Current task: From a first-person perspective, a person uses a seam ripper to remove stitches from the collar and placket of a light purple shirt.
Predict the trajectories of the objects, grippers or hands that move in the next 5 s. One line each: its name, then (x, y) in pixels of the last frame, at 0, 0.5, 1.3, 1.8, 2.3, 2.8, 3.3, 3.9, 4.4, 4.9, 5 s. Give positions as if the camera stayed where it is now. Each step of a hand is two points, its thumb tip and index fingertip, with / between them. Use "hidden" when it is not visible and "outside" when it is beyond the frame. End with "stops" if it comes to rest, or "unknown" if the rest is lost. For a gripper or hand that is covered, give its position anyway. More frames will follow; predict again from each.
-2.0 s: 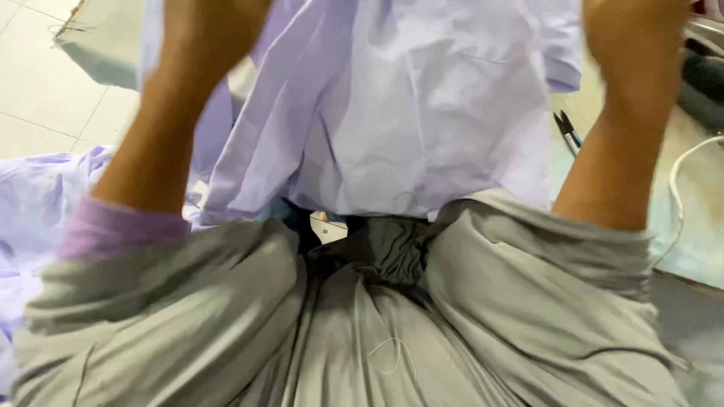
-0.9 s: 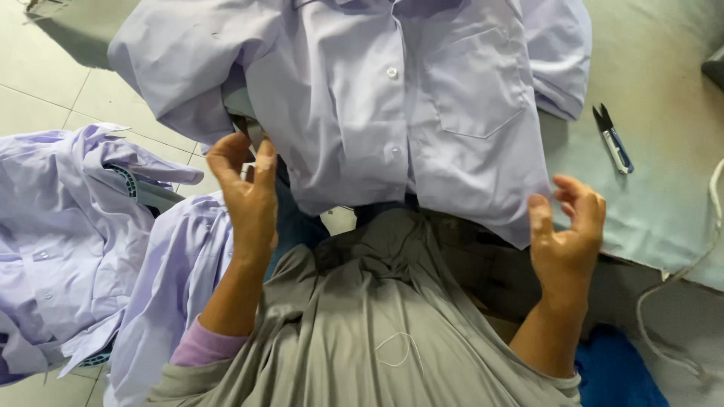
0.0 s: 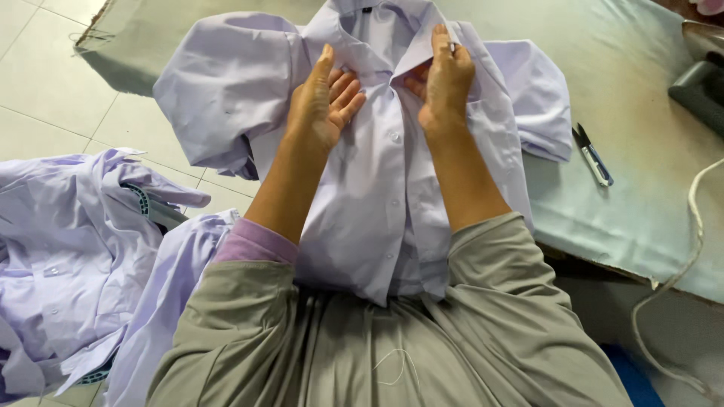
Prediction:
left hand: (332, 54)/(345, 77) (340, 14)/(316, 49) (345, 32)/(336, 25) (371, 54)/(376, 46) (372, 48)/(369, 55) (371, 46)/(369, 52) (366, 39)/(364, 45) (370, 48)/(369, 51) (376, 52)/(374, 57) (376, 53)/(380, 61) (375, 53)/(379, 60)
right hand: (442, 36)/(434, 47) (437, 27)/(442, 26) (401, 47)/(413, 33) (398, 55)/(395, 59) (394, 61)/(393, 62) (434, 39)/(421, 39) (432, 52)/(426, 60) (382, 70)/(392, 63) (393, 61)/(397, 60) (390, 58)/(388, 56) (392, 57)/(390, 55)

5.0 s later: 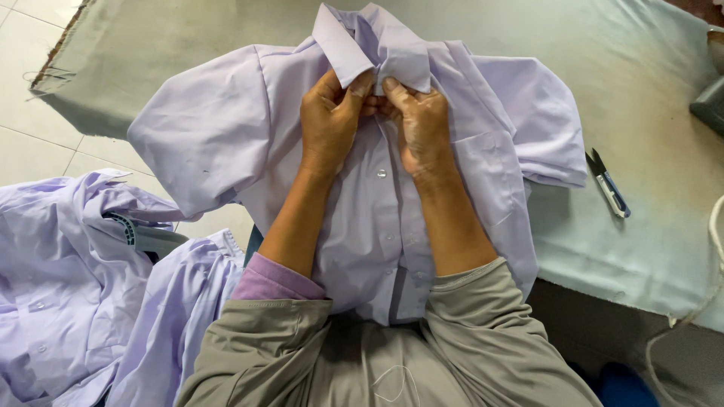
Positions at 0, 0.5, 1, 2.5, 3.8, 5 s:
light purple button-up shirt: (380, 173) (382, 173) (380, 174) (382, 173) (392, 187) (387, 189)
left hand: (366, 84)/(371, 91) (368, 79)/(370, 88) (364, 79)/(366, 88) (371, 157)/(383, 140) (392, 224)/(387, 219) (390, 216)/(381, 213)
right hand: (385, 85)/(383, 81) (388, 83)/(384, 82) (381, 88)/(376, 89) (385, 170)/(406, 153) (409, 227)/(399, 223) (400, 221)/(403, 213)

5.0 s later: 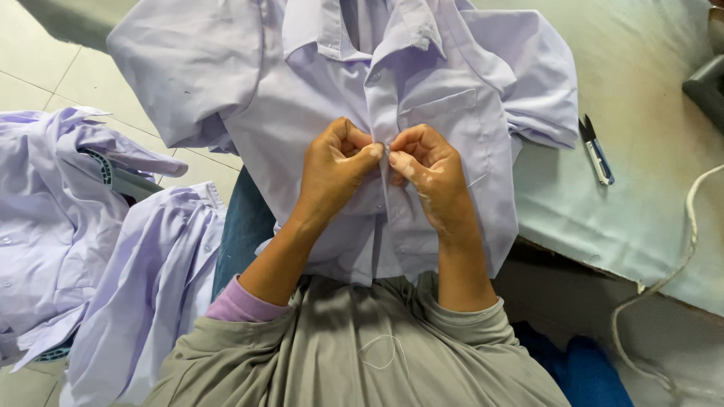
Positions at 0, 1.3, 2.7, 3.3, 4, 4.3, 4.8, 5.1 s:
light purple button-up shirt: (379, 124) (385, 125) (339, 21) (336, 34) (366, 81) (368, 80) (367, 73) (362, 76)
left hand: (380, 154)/(371, 151) (394, 154)/(385, 141) unknown
right hand: (389, 159)/(394, 151) (402, 152)/(402, 149) (684, 6)/(681, 2) (488, 167)/(497, 161) (382, 134)/(397, 129) (384, 136)/(393, 131) (391, 138)/(399, 136) (368, 143)/(370, 137)

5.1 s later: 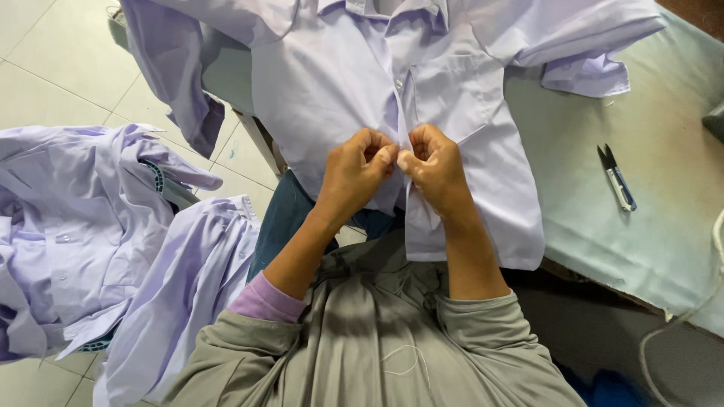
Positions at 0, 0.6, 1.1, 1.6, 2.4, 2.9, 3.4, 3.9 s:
left hand: (395, 156)/(393, 158) (397, 152)/(396, 154) (409, 153)/(412, 147) (425, 153)/(419, 159) (394, 163)/(391, 158) (390, 165)/(389, 165) (398, 160)/(396, 153) (405, 152)/(399, 152)
right hand: (401, 161)/(403, 156) (406, 155)/(407, 152) (432, 149)/(423, 143) (437, 154)/(428, 149) (407, 164)/(407, 158) (400, 171)/(402, 166) (414, 157)/(405, 155) (404, 161)/(407, 154)

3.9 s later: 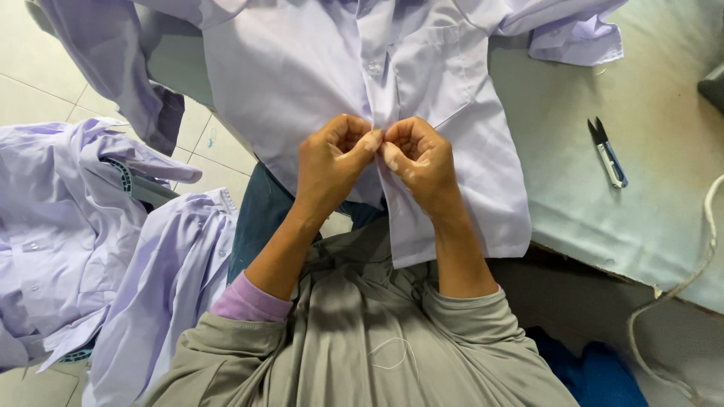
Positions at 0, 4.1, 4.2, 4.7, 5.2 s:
light purple button-up shirt: (376, 81) (376, 67) (376, 67) (358, 79) outside
left hand: (380, 141)/(374, 141) (338, 103)/(326, 95) (247, 59)/(219, 52) outside outside
right hand: (381, 150)/(384, 143) outside outside outside outside

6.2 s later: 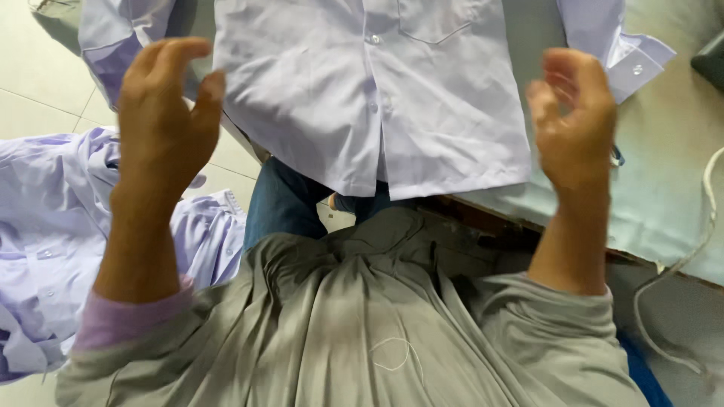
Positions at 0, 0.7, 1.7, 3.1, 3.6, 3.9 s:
light purple button-up shirt: (373, 57) (369, 16) (359, 10) (376, 32) stops
left hand: (215, 83)/(209, 56) (275, 3)/outside (278, 11)/outside (196, 194)/(207, 207) (213, 221)/(223, 201) (147, 199)/(131, 165)
right hand: (542, 92)/(547, 63) (278, 5)/outside outside outside outside (360, 24)/(343, 10)

